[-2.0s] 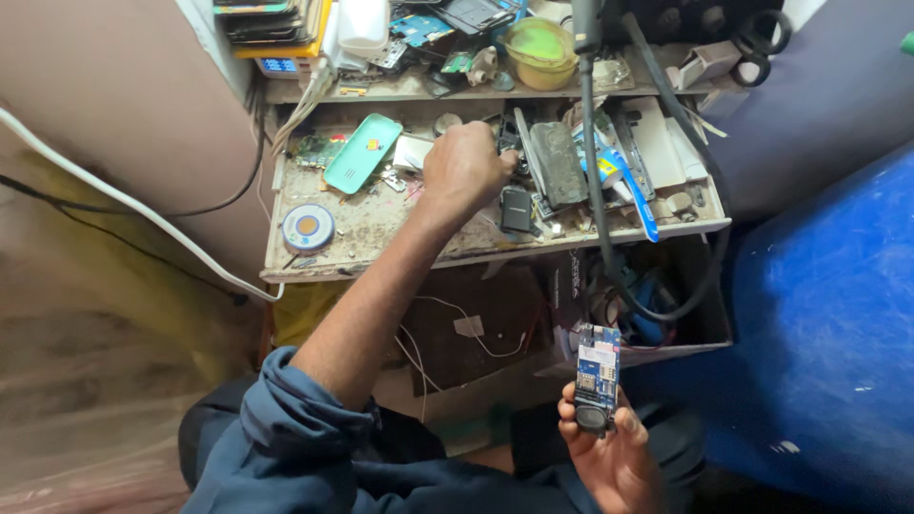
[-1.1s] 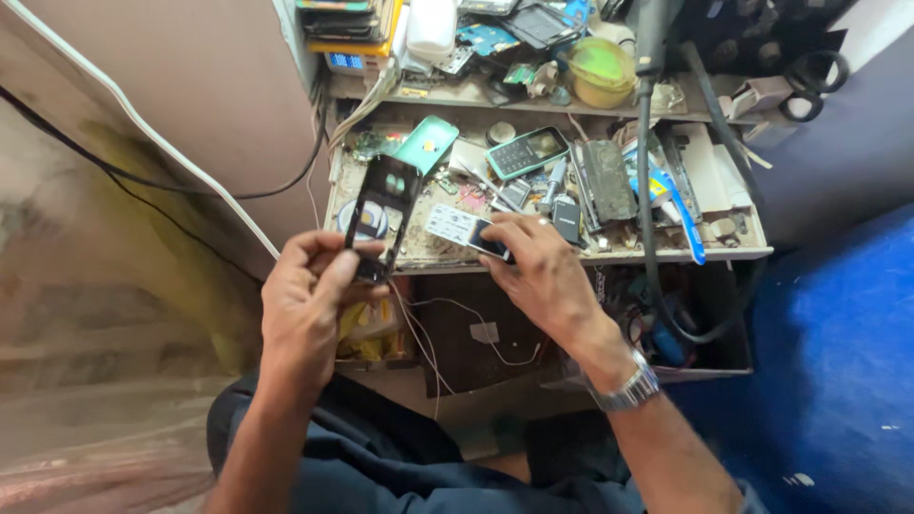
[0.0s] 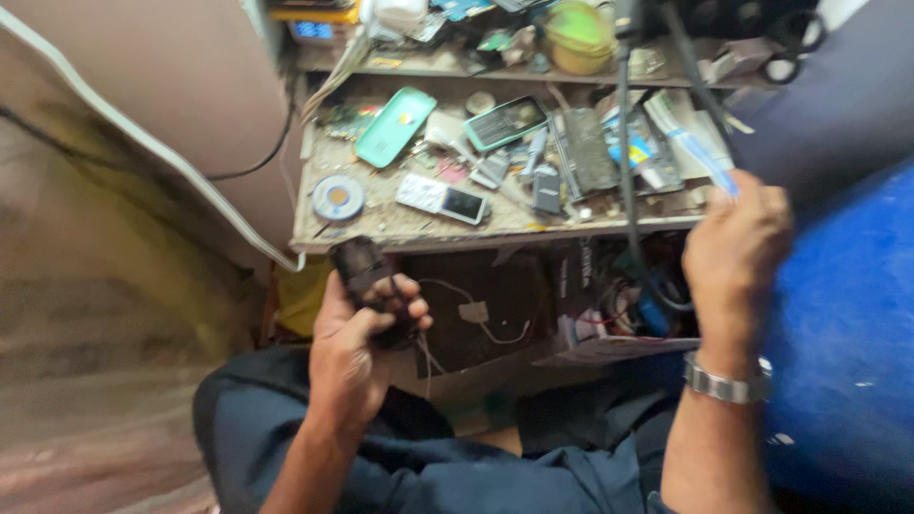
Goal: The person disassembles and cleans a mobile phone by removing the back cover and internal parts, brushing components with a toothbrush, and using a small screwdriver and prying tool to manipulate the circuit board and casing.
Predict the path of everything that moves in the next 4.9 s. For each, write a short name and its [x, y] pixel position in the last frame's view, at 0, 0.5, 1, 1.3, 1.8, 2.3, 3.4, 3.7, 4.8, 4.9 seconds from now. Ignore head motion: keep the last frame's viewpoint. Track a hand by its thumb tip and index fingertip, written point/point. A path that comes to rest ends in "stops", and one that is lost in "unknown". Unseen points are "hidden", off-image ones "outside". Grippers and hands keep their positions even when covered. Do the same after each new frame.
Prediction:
black phone housing frame: [374, 291] [378, 291] [332, 302] [333, 296] [345, 298] [379, 303] [372, 307] [371, 302] [389, 362] [394, 369]
blue and white toothbrush: [700, 151] [480, 347] [437, 368] [412, 393] [428, 379] [406, 348] [459, 379] [445, 382] [685, 156] [673, 154]
left hand: [387, 318]/[376, 261] [383, 289]/[372, 241] [294, 277]/[342, 248] [283, 283]/[343, 245] [268, 291]/[354, 240] [319, 307]/[388, 254] [305, 288]/[384, 255] [303, 283]/[381, 253] [393, 376]/[399, 342] [399, 376]/[406, 347]
right hand: [720, 194]/[727, 183] [518, 382]/[510, 393] [471, 389]/[467, 391] [451, 413]/[445, 423] [468, 407]/[460, 421] [452, 373]/[448, 389] [485, 409]/[479, 420] [477, 411]/[474, 422] [693, 179]/[702, 166] [683, 175]/[693, 159]

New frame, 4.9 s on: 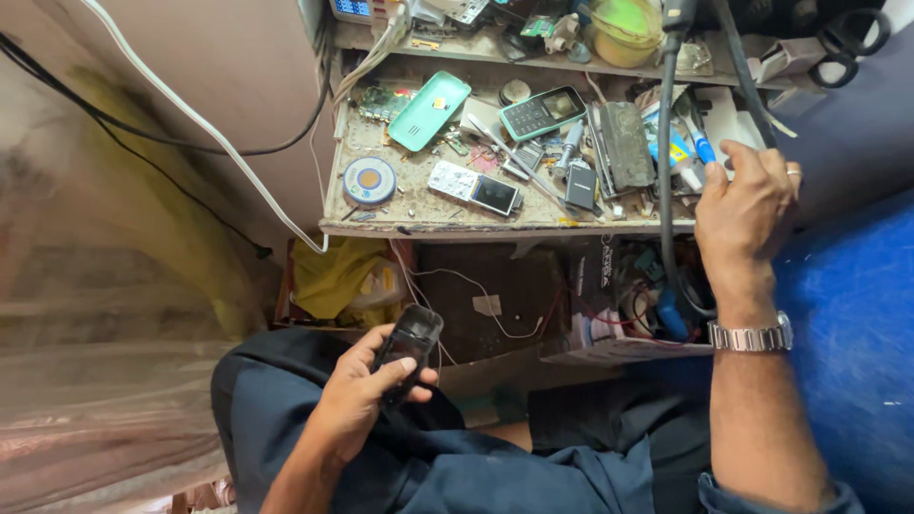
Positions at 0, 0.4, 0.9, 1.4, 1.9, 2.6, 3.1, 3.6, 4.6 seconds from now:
phone circuit board with screen and white keypad: [474, 188] [470, 185] [501, 181] [476, 353] [478, 353] [477, 361] [444, 362] [431, 364] [445, 373]
black phone housing frame: [406, 354] [423, 350] [379, 341] [416, 358] [390, 340] [398, 351] [408, 353] [410, 358] [412, 360]
blue and white toothbrush: [704, 148] [702, 169] stops
left hand: [411, 361]/[418, 333] [418, 373]/[421, 333] [370, 322]/[378, 310] [411, 316]/[415, 289] [433, 337]/[397, 292] [413, 333]/[394, 286] [355, 332]/[406, 286] [359, 345]/[407, 287] [349, 321]/[409, 291]
right hand: [713, 171]/[724, 154] [496, 213]/[499, 175] [512, 218]/[521, 189] [516, 361]/[473, 357] [520, 362]/[479, 360] [516, 368]/[479, 369] [442, 400]/[460, 361] [430, 401]/[446, 366] [447, 404]/[463, 371]

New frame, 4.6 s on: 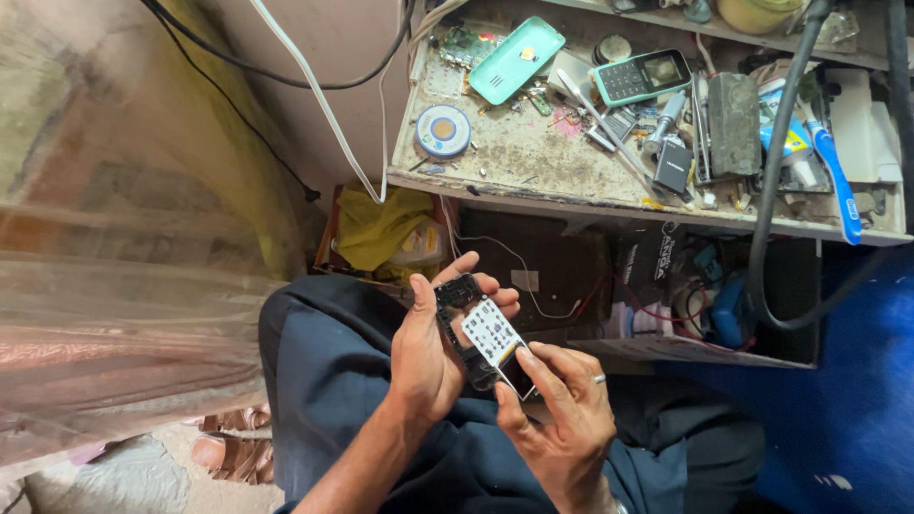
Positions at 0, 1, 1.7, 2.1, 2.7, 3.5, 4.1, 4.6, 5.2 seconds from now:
phone circuit board with screen and white keypad: [503, 350] [493, 344] [491, 341] [488, 342] [483, 339] [475, 339] [477, 374] [477, 374] [469, 380]
black phone housing frame: [467, 330] [475, 340] [479, 339] [478, 339] [476, 336] [473, 339] [477, 371] [477, 371] [469, 377]
left hand: [410, 279]/[472, 257] [426, 294]/[484, 272] [439, 300]/[488, 276] [467, 314]/[489, 279] [464, 305]/[484, 276] [458, 305]/[478, 271] [486, 336]/[492, 283] [489, 337]/[496, 285] [487, 337]/[503, 289]
right hand: [502, 382]/[525, 351] [494, 376]/[515, 343] [480, 377]/[507, 344] [478, 371]/[503, 342] [475, 376]/[503, 339] [502, 374]/[504, 340] [507, 333]/[506, 314] [504, 329]/[507, 320] [513, 350]/[507, 333]

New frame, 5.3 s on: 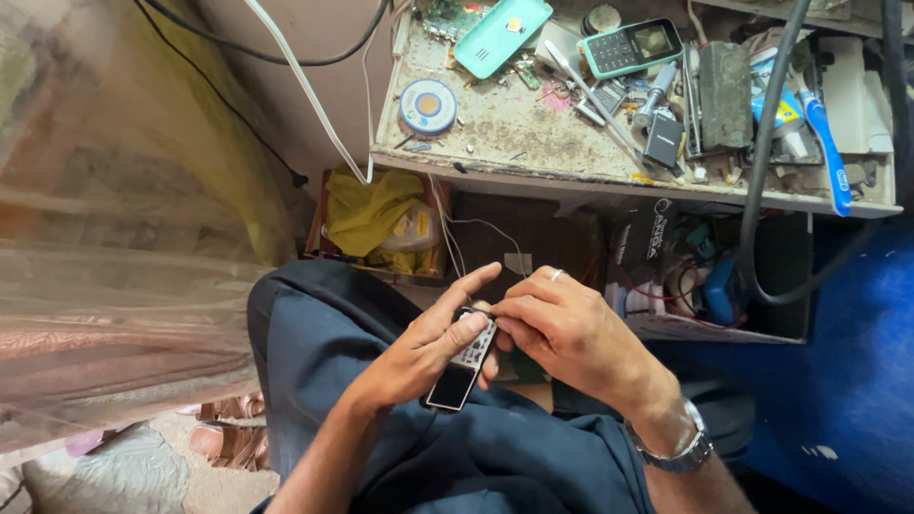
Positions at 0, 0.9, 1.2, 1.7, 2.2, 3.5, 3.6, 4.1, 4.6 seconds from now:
phone circuit board with screen and white keypad: [461, 361] [465, 352] [459, 356] [452, 347] [453, 347] [440, 301] [443, 302] [461, 301] [472, 323]
black phone housing frame: [461, 358] [464, 351] [457, 354] [452, 347] [453, 346] [442, 304] [446, 305] [462, 301] [476, 316]
thin metal prying tool: [593, 100] [593, 100] [593, 100] [651, 56] [596, 306] [531, 299] [511, 307] [542, 294] [547, 298]
left hand: [480, 318]/[497, 270] [480, 309]/[492, 258] [472, 307]/[487, 259] [457, 297]/[474, 253] [451, 295]/[467, 251] [411, 249]/[426, 230] [407, 251]/[424, 230] [425, 283]/[435, 251] [431, 300]/[451, 278]
right hand: [502, 331]/[499, 314] [512, 310]/[511, 288] [615, 141]/[626, 111] [624, 82]/[628, 83] [521, 314]/[529, 298] [496, 353]/[489, 335] [479, 358]/[472, 344] [516, 329]/[502, 318] [519, 337]/[509, 319]

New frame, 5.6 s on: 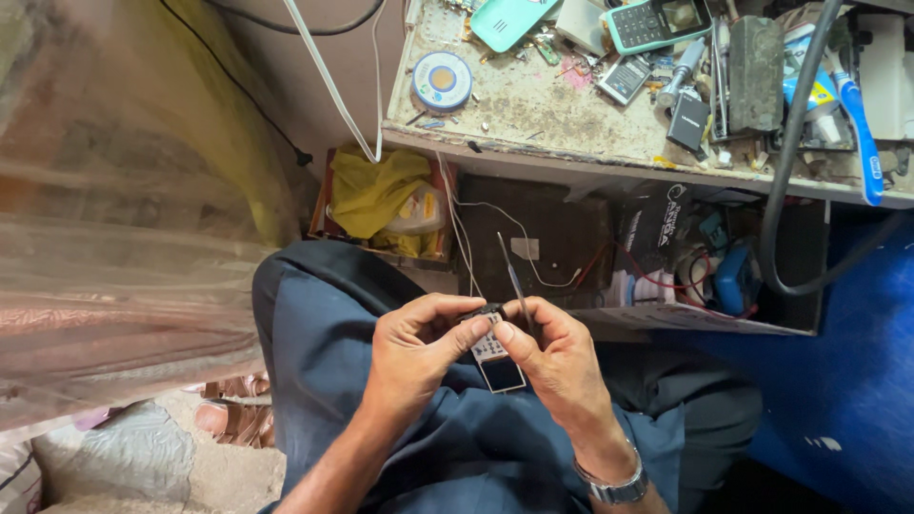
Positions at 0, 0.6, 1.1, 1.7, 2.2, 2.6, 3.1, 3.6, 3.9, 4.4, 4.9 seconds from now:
phone circuit board with screen and white keypad: [494, 351] [485, 328] [491, 337] [493, 337] [495, 335] [493, 335] [522, 321] [524, 331] [520, 324] [519, 346] [511, 344]
black phone housing frame: [494, 346] [479, 328] [482, 336] [483, 335] [484, 325] [473, 321] [449, 354] [445, 354] [443, 354] [439, 355] [432, 358]
thin metal prying tool: [516, 286] [488, 308] [488, 314] [485, 318] [496, 329] [501, 335] [553, 299] [550, 301] [552, 301] [544, 330] [525, 335]
left hand: [480, 325]/[481, 306] [460, 301]/[454, 269] [465, 312]/[462, 281] [464, 317]/[465, 283] [447, 306]/[464, 279] [441, 293]/[460, 275] [464, 302]/[472, 290] [483, 311]/[484, 288] [479, 307]/[473, 277] [472, 306]/[485, 310] [466, 300]/[478, 310]
right hand: [502, 328]/[496, 320] [475, 357]/[508, 315] [486, 366]/[509, 314] [489, 362]/[512, 311] [494, 362]/[516, 311] [491, 362]/[516, 314] [551, 352]/[519, 326] [555, 355]/[516, 336] [551, 357]/[515, 331] [527, 378]/[536, 323] [520, 373]/[532, 320]

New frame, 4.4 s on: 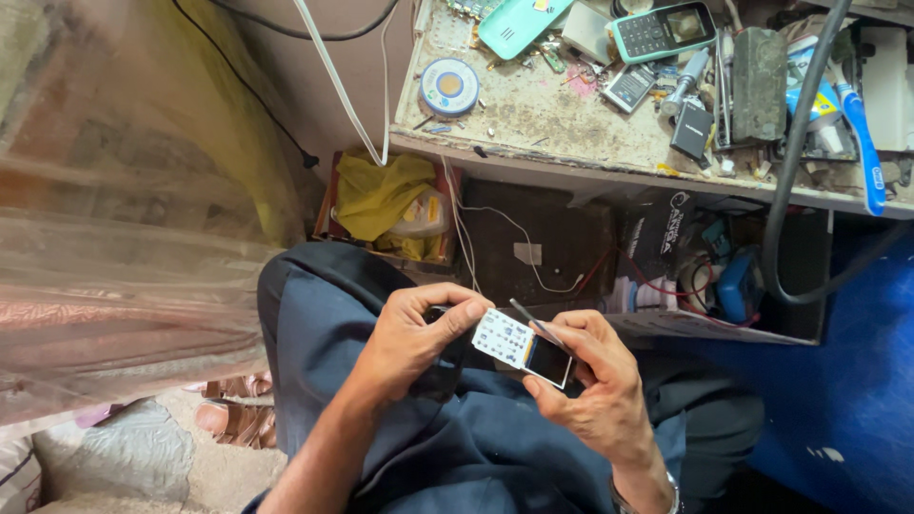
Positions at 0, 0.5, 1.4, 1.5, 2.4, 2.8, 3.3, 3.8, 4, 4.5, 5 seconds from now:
phone circuit board with screen and white keypad: [523, 350] [515, 348] [531, 345] [532, 345] [536, 342] [594, 318] [604, 321] [560, 323] [551, 326] stops
black phone housing frame: [443, 357] [437, 360] [447, 352] [447, 352] [453, 342] [490, 324] [534, 293] [535, 305] [534, 317] [539, 319] [544, 324]
thin metal prying tool: [548, 334] [529, 339] [543, 335] [543, 335] [556, 335] [622, 303] [626, 305] [581, 310] [570, 313] [573, 320] [577, 320]
left hand: [477, 309]/[489, 313] [471, 303]/[482, 313] [494, 305]/[497, 307] [494, 303]/[498, 308] [456, 267]/[478, 286] [496, 251]/[516, 274] [536, 251]/[542, 242] [509, 291]/[523, 264] [501, 286]/[515, 262] [499, 295]/[514, 269] [512, 318]/[531, 263]
right hand: [530, 382]/[540, 327] [523, 377]/[537, 324] [538, 371]/[551, 322] [536, 372]/[551, 322] [537, 374]/[552, 321] [588, 352]/[601, 312] [596, 351]/[611, 315] [546, 354]/[580, 318] [539, 354]/[573, 317] [536, 356]/[570, 319] [548, 366]/[578, 323]

